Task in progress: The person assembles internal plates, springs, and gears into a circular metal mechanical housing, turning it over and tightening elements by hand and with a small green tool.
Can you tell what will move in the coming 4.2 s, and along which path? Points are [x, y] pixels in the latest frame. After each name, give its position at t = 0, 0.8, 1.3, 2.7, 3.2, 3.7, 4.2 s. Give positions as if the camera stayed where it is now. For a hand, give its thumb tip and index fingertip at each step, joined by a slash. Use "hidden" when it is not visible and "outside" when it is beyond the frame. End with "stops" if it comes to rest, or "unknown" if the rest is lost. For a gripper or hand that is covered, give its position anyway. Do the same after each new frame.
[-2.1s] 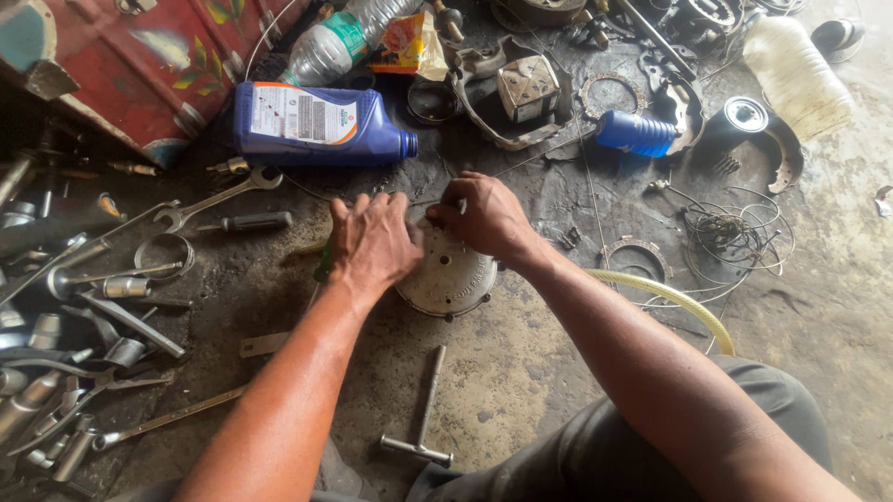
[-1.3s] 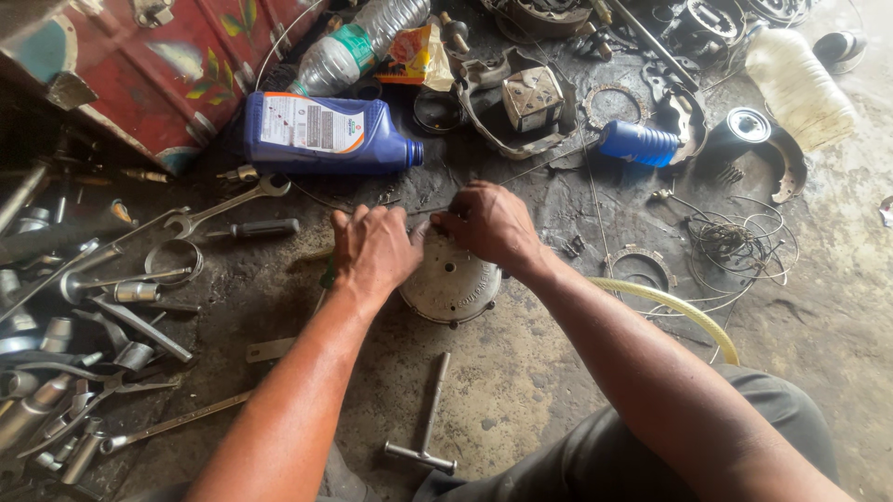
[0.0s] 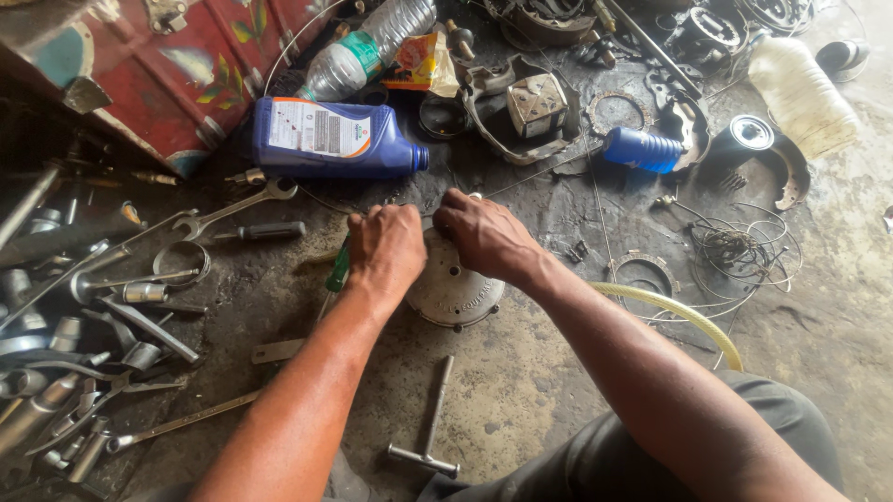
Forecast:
yellowish curved hose: [674, 305] [674, 305] [674, 305] [664, 247] [628, 184] stops
left hand: [406, 231]/[405, 240] [433, 233]/[429, 218] [465, 207]/[454, 200] [457, 343]/[452, 232] [468, 340]/[438, 226] [474, 333]/[432, 223] [470, 332]/[431, 227]
right hand: [449, 234]/[438, 221] [462, 206]/[459, 207] [471, 207]/[468, 202] [543, 253]/[546, 263] [482, 233]/[499, 250] [477, 231]/[497, 235] [476, 237]/[492, 242]

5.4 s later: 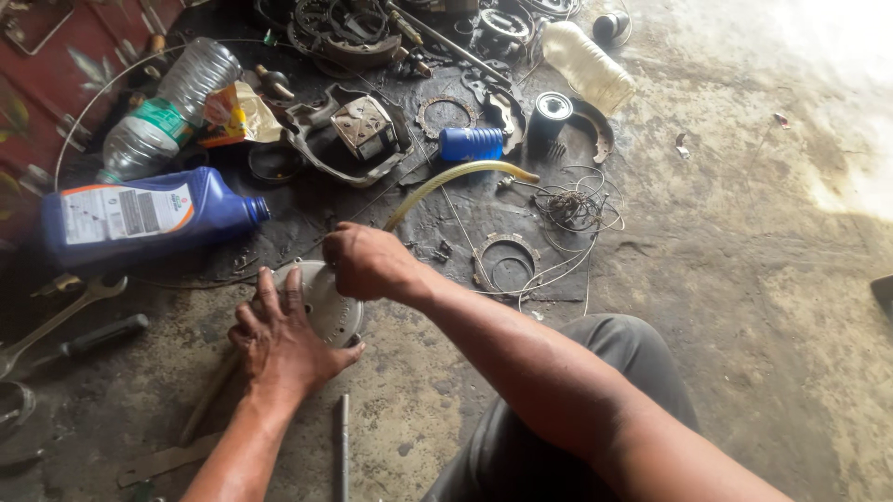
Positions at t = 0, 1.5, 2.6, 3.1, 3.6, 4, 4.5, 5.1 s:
left hand: [360, 354]/[289, 265] [366, 354]/[293, 260] [365, 354]/[292, 259] [365, 354]/[290, 260] [359, 354]/[317, 272] [350, 333]/[342, 324] [356, 341]/[347, 330] [355, 331]/[344, 323]
right hand: [335, 274]/[333, 264] [375, 284]/[372, 271] [368, 291]/[355, 275] [362, 285]/[358, 269] [364, 293]/[387, 290] [366, 240]/[371, 249] [386, 280]/[386, 286] [368, 320]/[390, 309]

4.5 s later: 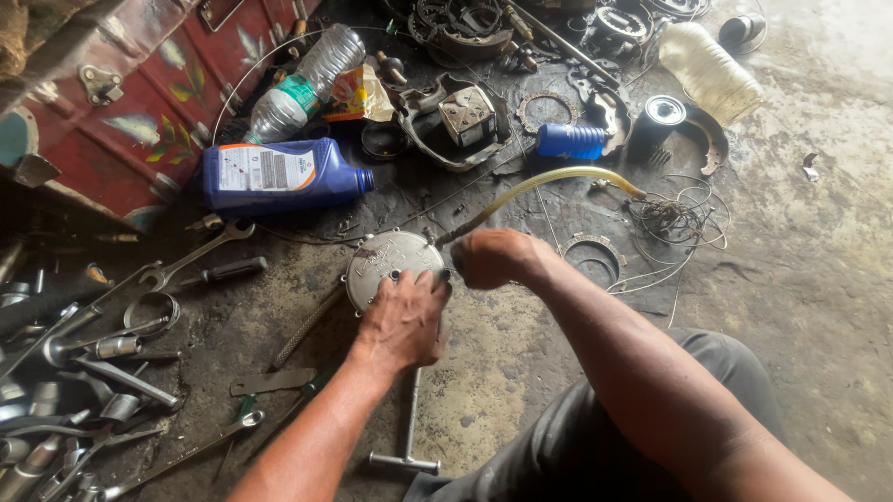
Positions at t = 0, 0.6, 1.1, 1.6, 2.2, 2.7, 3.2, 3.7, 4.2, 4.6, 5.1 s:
left hand: [434, 315]/[427, 304] [434, 306]/[425, 297] [436, 303]/[419, 308] [429, 305]/[412, 317] [446, 313]/[413, 316] [441, 318]/[417, 311] [434, 305]/[429, 300] [428, 298]/[430, 291] [431, 303]/[413, 312] [427, 302]/[413, 313] [429, 304]/[419, 307]
right hand: [468, 264]/[467, 270] [448, 297]/[469, 291] [455, 292]/[473, 279] [456, 290]/[469, 275] [443, 268]/[446, 267] [437, 274]/[454, 270] [437, 274]/[462, 272] [441, 272]/[463, 268] [440, 268]/[452, 268] [438, 271]/[455, 269] [438, 276]/[453, 270]

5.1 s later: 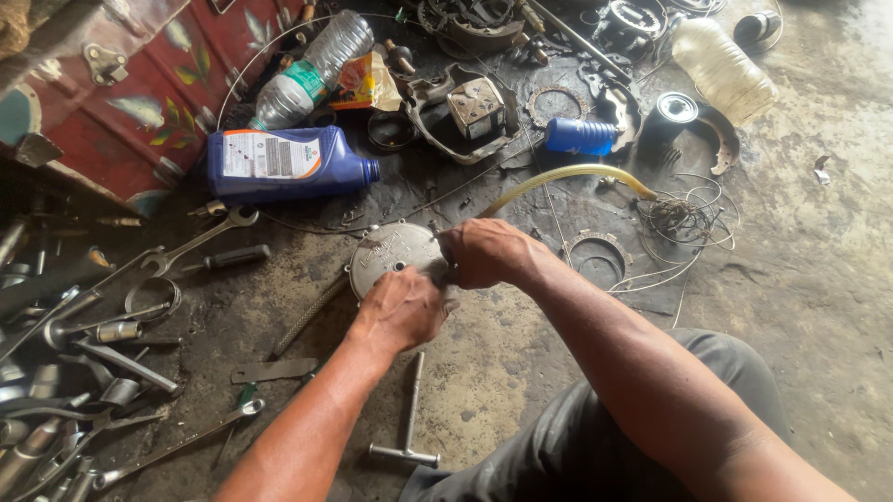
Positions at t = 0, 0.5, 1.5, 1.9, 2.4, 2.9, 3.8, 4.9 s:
left hand: [436, 297]/[425, 300] [428, 289]/[425, 306] [437, 269]/[428, 259] [397, 284]/[380, 250] [385, 325]/[388, 331] [396, 321]/[375, 326] [388, 324]/[374, 330] [396, 330]/[384, 323]
right hand: [446, 269]/[461, 264] [490, 244]/[497, 254] [522, 243]/[529, 255] [432, 227]/[452, 238] [428, 243]/[448, 245] [419, 238]/[441, 236] [424, 242]/[434, 238] [425, 238]/[435, 241]

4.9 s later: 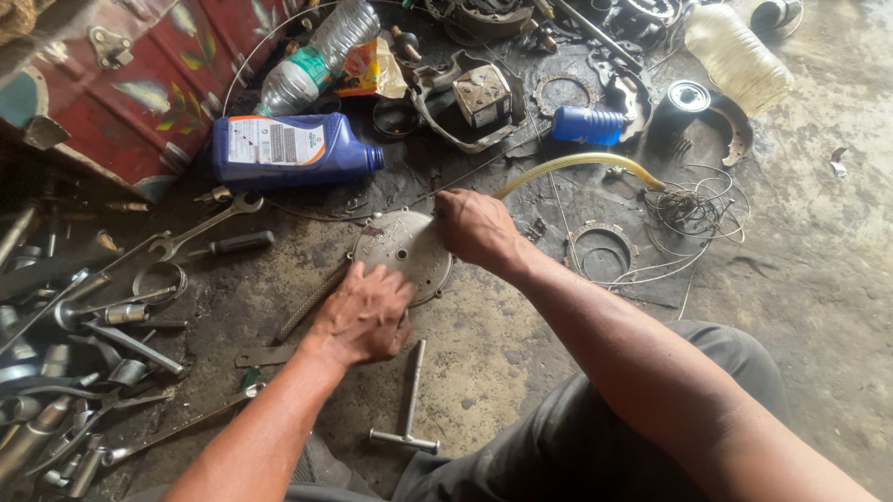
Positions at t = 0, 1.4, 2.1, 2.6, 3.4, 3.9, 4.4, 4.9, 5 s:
left hand: [404, 309]/[392, 302] [401, 300]/[386, 314] [398, 301]/[394, 315] [413, 301]/[383, 308] [414, 304]/[378, 321] [423, 311]/[379, 317] [403, 294]/[384, 319] [420, 233]/[439, 260] [422, 232]/[434, 266]
right hand: [435, 219]/[445, 224] [446, 217]/[445, 220] [541, 235]/[543, 245] [511, 219]/[533, 222] [530, 215]/[537, 220] [530, 215]/[535, 220] [532, 215]/[537, 223] [429, 242]/[431, 234] [452, 238]/[462, 241]

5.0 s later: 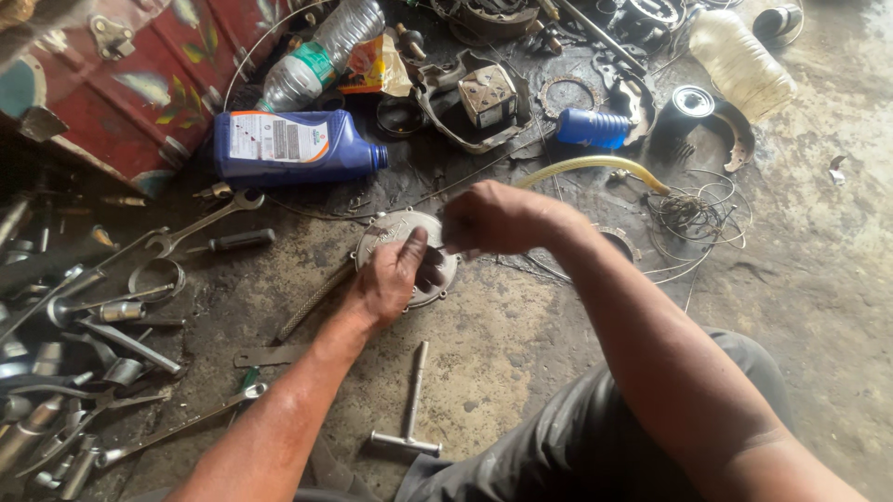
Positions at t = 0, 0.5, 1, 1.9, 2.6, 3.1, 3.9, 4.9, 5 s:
round embossed metal cover: [406, 257] [408, 256] [406, 255] [407, 251] [393, 205] [351, 180] [274, 260] stops
left hand: [421, 234]/[433, 269] [440, 322]/[400, 196] [445, 314]/[413, 207] [442, 318]/[419, 214] [419, 242]/[391, 172] [275, 154]/[368, 138] [322, 293]/[271, 212] [361, 283]/[366, 229] [362, 283]/[367, 224]
right hand: [451, 241]/[461, 243] [453, 252]/[455, 232] [418, 259]/[442, 235] [422, 225]/[435, 198] [455, 202]/[437, 175] [450, 203]/[437, 186] [406, 266]/[409, 241] [443, 289]/[431, 286] [442, 288]/[431, 284]

